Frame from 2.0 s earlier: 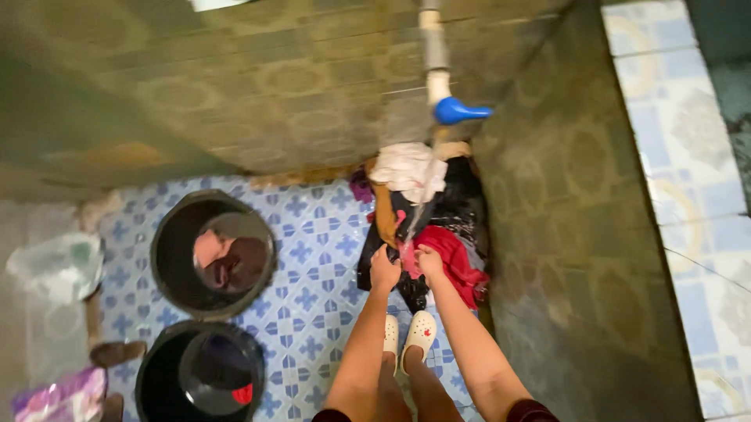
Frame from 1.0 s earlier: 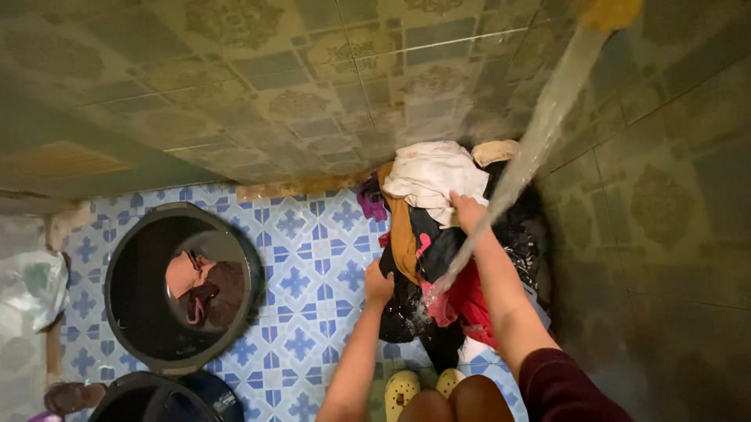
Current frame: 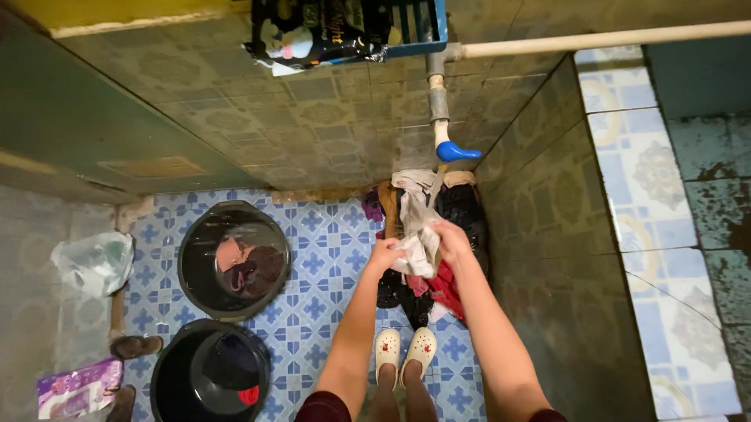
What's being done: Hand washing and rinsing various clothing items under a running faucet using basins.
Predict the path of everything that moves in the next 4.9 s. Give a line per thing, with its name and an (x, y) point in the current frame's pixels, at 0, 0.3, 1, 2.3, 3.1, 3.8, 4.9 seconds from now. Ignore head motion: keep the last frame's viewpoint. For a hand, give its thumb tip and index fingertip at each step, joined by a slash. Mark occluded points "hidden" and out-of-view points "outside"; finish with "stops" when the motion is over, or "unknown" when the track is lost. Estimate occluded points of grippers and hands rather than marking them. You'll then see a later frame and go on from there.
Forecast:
white garment: (415, 232) (419, 223) (427, 198) (433, 185) (434, 180) (440, 180) (426, 202)
left hand: (409, 249)/(407, 245) (397, 224)/(382, 219) (426, 187)/(421, 170) (449, 213)/(444, 205) (423, 189)/(433, 187) (403, 190)/(432, 197) (445, 195)/(445, 197)
right hand: (430, 224)/(427, 219) (456, 185)/(450, 181) (438, 193)/(435, 197) (440, 204)/(439, 203) (424, 195)/(465, 185) (451, 183)/(451, 168) (454, 176)/(445, 189)

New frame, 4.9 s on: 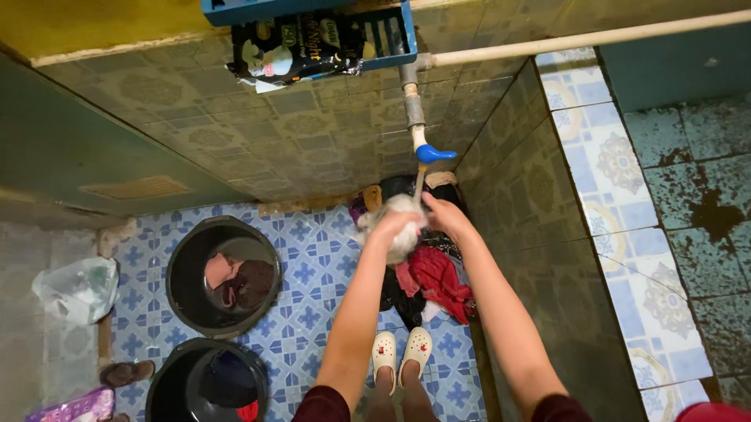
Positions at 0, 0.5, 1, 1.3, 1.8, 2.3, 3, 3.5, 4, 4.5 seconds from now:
white garment: (397, 227) (400, 235) (398, 230) (407, 216) (412, 214) (410, 230) (402, 228) (407, 211) (421, 230) (387, 228)
left hand: (419, 211)/(420, 214) (412, 241)/(416, 225) (421, 223)/(419, 202) (427, 212)/(421, 186) (419, 220)/(413, 198) (403, 230)/(411, 225) (406, 236)/(397, 209) (378, 192)/(416, 191) (421, 193)/(426, 199) (407, 245)/(405, 238)
right hand: (426, 194)/(420, 206) (401, 205)/(402, 209) (409, 186)/(411, 189) (414, 185)/(413, 185) (406, 190)/(405, 200) (406, 205)/(402, 209) (415, 196)/(425, 190) (434, 199)/(426, 194) (451, 215)/(453, 211) (400, 216)/(402, 224)

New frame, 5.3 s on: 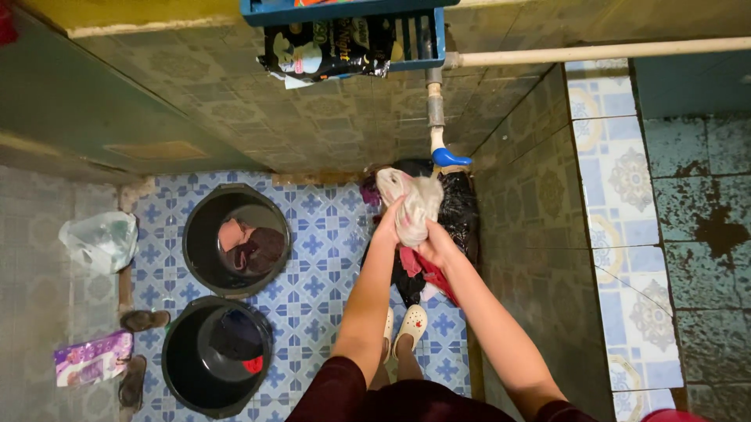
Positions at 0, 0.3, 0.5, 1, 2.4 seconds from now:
white garment: (411, 203) (418, 214) (422, 213) (388, 203) (350, 189)
left hand: (402, 189)/(416, 190) (423, 199)/(428, 203) (432, 193)/(430, 193) (355, 201)/(387, 197) (346, 175)/(336, 173)
right hand: (423, 214)/(407, 211) (439, 204)/(412, 211) (416, 215)/(406, 214) (408, 207)/(390, 208) (349, 234)/(380, 176)

